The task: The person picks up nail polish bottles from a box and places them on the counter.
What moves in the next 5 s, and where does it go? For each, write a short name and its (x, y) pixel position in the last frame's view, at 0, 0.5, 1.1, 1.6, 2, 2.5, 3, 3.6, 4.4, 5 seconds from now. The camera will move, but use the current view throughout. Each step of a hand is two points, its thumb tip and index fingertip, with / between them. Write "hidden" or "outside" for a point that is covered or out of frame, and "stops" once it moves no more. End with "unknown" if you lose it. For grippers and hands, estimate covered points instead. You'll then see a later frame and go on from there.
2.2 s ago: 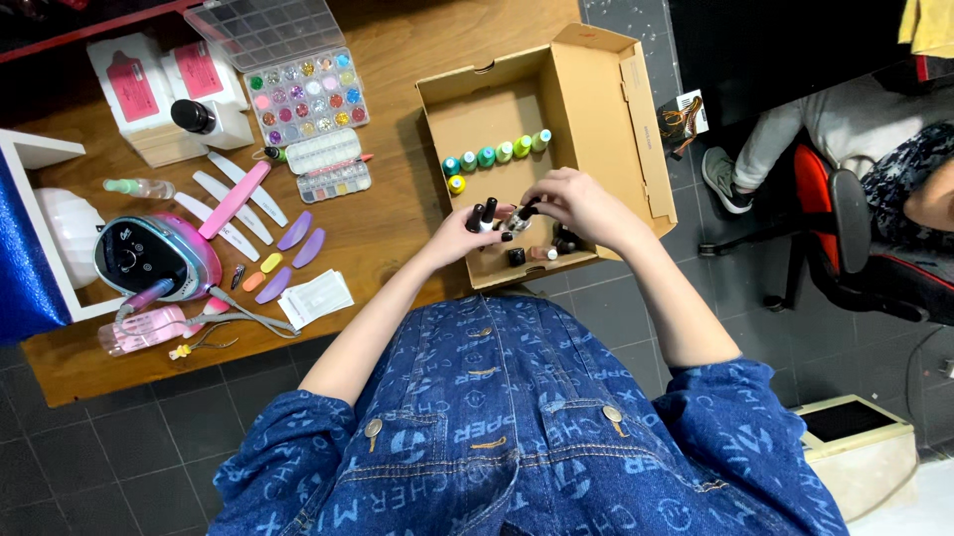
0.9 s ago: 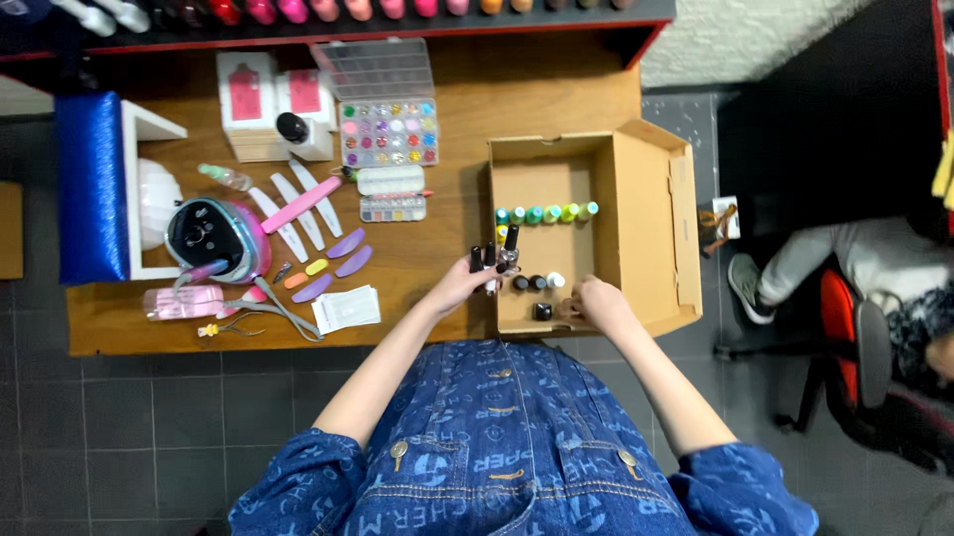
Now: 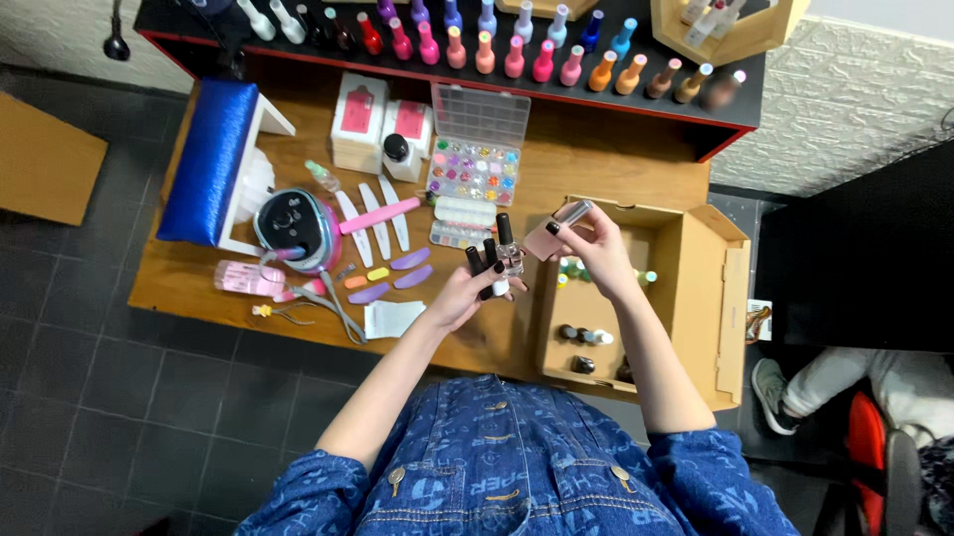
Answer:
pale pink square polish bottle with silver cap: (553, 232) (512, 185) outside outside outside outside outside stops
clear polish bottle with black cap: (508, 249) (464, 202) (440, 189) (435, 162) (436, 155) (437, 147) (444, 46) (444, 43) outside outside
white polish bottle with black cap: (496, 271) (451, 229) (429, 211) (424, 189) (426, 182) (428, 175) (434, 88) (430, 98) (412, 151) (399, 156)
small black polish bottle: (479, 272) (433, 225) (413, 214) (409, 191) (411, 184) (412, 176) (417, 89) (411, 98) (397, 153) (384, 159)
left hand: (506, 265)/(510, 262) (463, 225)/(472, 216) (436, 211)/(451, 192) (432, 182)/(448, 178) (436, 176)/(452, 167) (434, 168)/(449, 165) (444, 73)/(450, 69) (435, 75)/(437, 85) (416, 136)/(434, 131) (401, 140)/(419, 135)
right hand: (552, 226)/(557, 214) (511, 191)/(522, 169) outside outside outside outside (489, 25)/outside (432, 74)/(436, 39) outside outside

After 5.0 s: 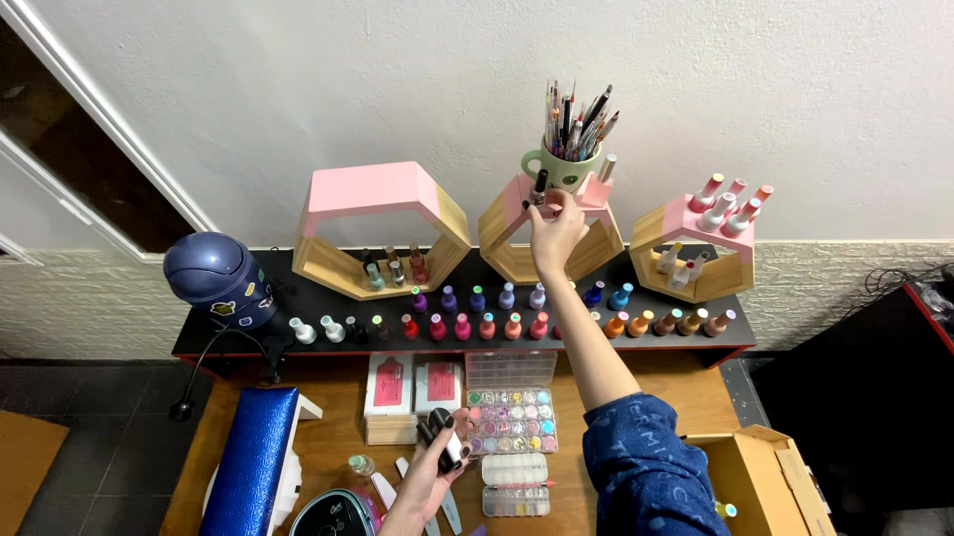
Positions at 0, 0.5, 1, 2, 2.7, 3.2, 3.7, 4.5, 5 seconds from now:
white polish bottle with black cap: (450, 439) (451, 439) (452, 439) (464, 438) (467, 445) (478, 431) (505, 402) (539, 314) (562, 246)
small black polish bottle: (435, 445) (437, 445) (441, 444) (451, 442) (452, 448) (460, 435) (478, 407) (457, 412) (468, 417)
left hand: (452, 424)/(465, 411) (453, 425)/(463, 414) (456, 426)/(469, 417) (472, 432)/(479, 412) (478, 441)/(483, 415) (486, 422)/(485, 399) (508, 409)/(508, 382) (490, 419)/(478, 397) (470, 420)/(481, 406)
right hand: (532, 208)/(545, 195) (530, 206)/(547, 198) (599, 194)/(613, 177) (600, 208)/(618, 192) (597, 198)/(598, 187) (604, 205)/(625, 192) (506, 401)/(497, 386) (537, 321)/(525, 300) (573, 249)/(557, 238)

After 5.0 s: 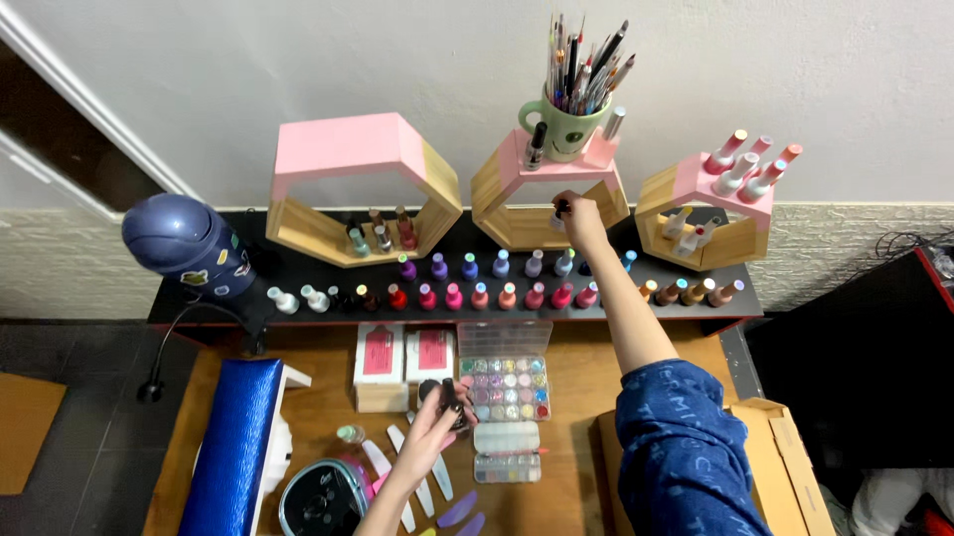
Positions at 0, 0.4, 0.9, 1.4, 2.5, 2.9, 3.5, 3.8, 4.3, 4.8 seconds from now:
small black polish bottle: (453, 405) (453, 392) (460, 380) (465, 332) (522, 228) (518, 231) stops
left hand: (456, 406)/(467, 391) (456, 392)/(466, 376) (466, 385)/(473, 369) (480, 343)/(462, 311) (442, 427)/(439, 405) (448, 430)/(446, 412) (488, 473)/(483, 453) (548, 526)/(546, 504) outside outside
right hand: (571, 218)/(554, 205) (569, 210)/(555, 200) (579, 235)/(561, 220) (534, 253)/(523, 235) (526, 221)/(520, 213) (522, 224)/(521, 208) (701, 432)/(696, 421) outside/(766, 529) outside outside

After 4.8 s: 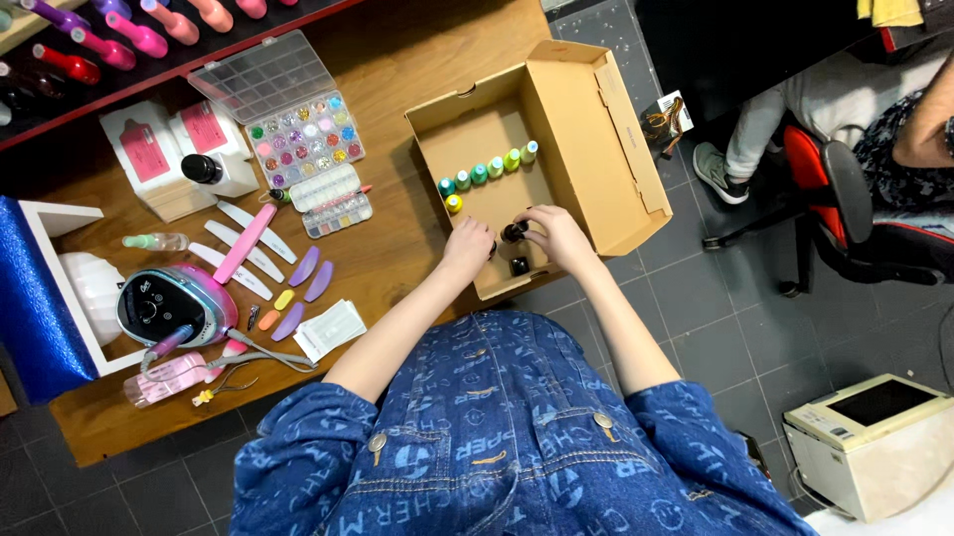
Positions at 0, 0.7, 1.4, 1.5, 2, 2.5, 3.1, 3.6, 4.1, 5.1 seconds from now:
white polish bottle with white cap: hidden hidden (516, 231) (513, 232) (480, 230) (379, 232) (255, 116) outside outside outside
black gel polish bottle: (514, 231) (517, 226) (473, 249) (467, 248) (433, 255) (368, 260) (220, 210) (191, 165) (165, 118) (136, 64)
black gel polish bottle: (490, 247) (480, 226) (453, 251) (446, 252) (418, 262) (349, 270) (206, 224) (180, 185) (159, 141) (159, 99)
left hand: (487, 255)/(490, 236) (483, 197)/(490, 201) (479, 243)/(475, 229) (474, 242)/(473, 230) (442, 243)/(446, 234) (377, 246)/(380, 238) (217, 204)/(239, 171) (192, 157)/(202, 135) (170, 110)/(190, 93) (166, 67)/(173, 50)
right hand: (521, 236)/(516, 222) (529, 214)/(523, 197) (516, 242)/(504, 224) (517, 238)/(506, 229) (486, 199)/(477, 197) (380, 206)/(368, 192) (242, 77)/(236, 60) outside outside (85, 22)/(83, 14)

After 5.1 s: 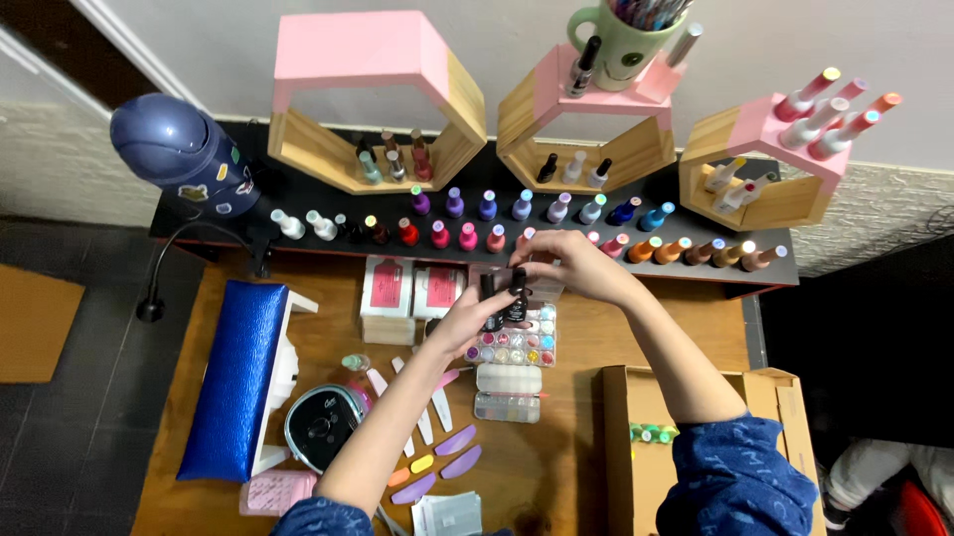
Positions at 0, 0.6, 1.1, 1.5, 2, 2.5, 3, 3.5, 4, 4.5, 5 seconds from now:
black gel polish bottle: (516, 298) (592, 137) (596, 154) stops
black gel polish bottle: (490, 305) (484, 318) (500, 292) (502, 269) (500, 282) (557, 207) (574, 130) (560, 149) stops
left hand: (515, 292)/(519, 277) (493, 311)/(503, 303) (509, 313)/(514, 284) (500, 281)/(509, 259) (513, 302)/(493, 262) (498, 306)/(490, 270) (477, 367)/(474, 344) (481, 380)/(483, 367) (480, 381)/(482, 370) (475, 386)/(480, 371) (487, 408)/(489, 392)
right hand: (515, 271)/(510, 261) (600, 138)/(600, 124) (604, 141)/(600, 132) (603, 153)/(596, 135) (517, 270)/(518, 268) (567, 206)/(561, 190) (582, 131)/(584, 117) (569, 146)/(561, 134) (592, 142)/(591, 128) (588, 142)/(587, 133) (626, 311)/(622, 306)

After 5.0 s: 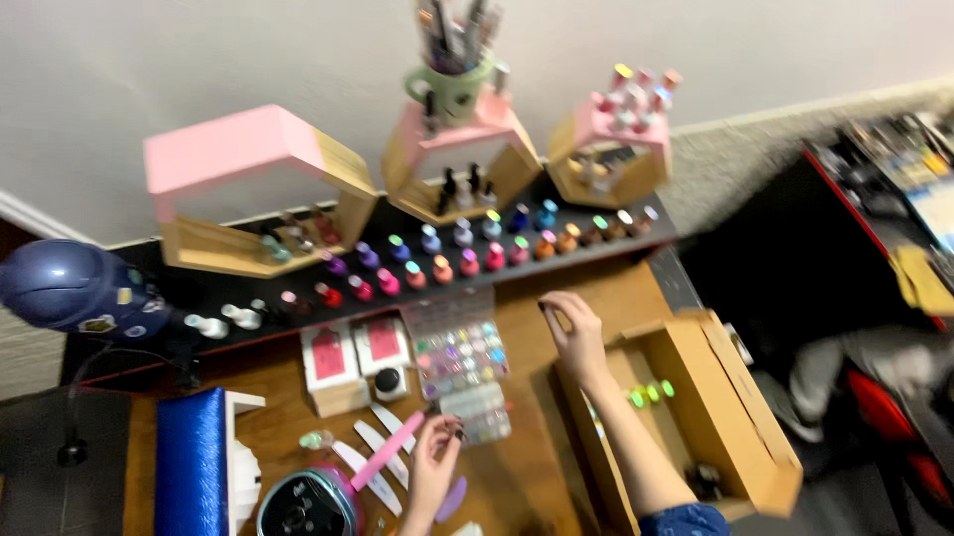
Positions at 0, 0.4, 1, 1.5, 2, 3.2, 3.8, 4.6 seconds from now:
yellow polish bottle: hidden (599, 432) (599, 432) (574, 440) (594, 491) (533, 503) outside outside
teal polish bottle: hidden (615, 444) (615, 444) (615, 444) (615, 444) (592, 454) outside outside
sage green polish bottle: hidden (628, 438) (628, 438) (628, 438) (628, 438) (611, 456) outside outside
left hand: (459, 440)/(456, 424) (518, 487)/(519, 471) (579, 517)/(581, 495) (572, 484)/(576, 467) (606, 506)/(593, 468) (554, 502)/(554, 479) outside/(621, 525) outside/(591, 514)
right hand: (545, 307)/(541, 304) (693, 442)/(687, 431) (708, 470)/(701, 453) (579, 449)/(572, 434) (607, 491)/(598, 472) (604, 449)/(589, 433) outside/(591, 521) (594, 427)/(587, 406)

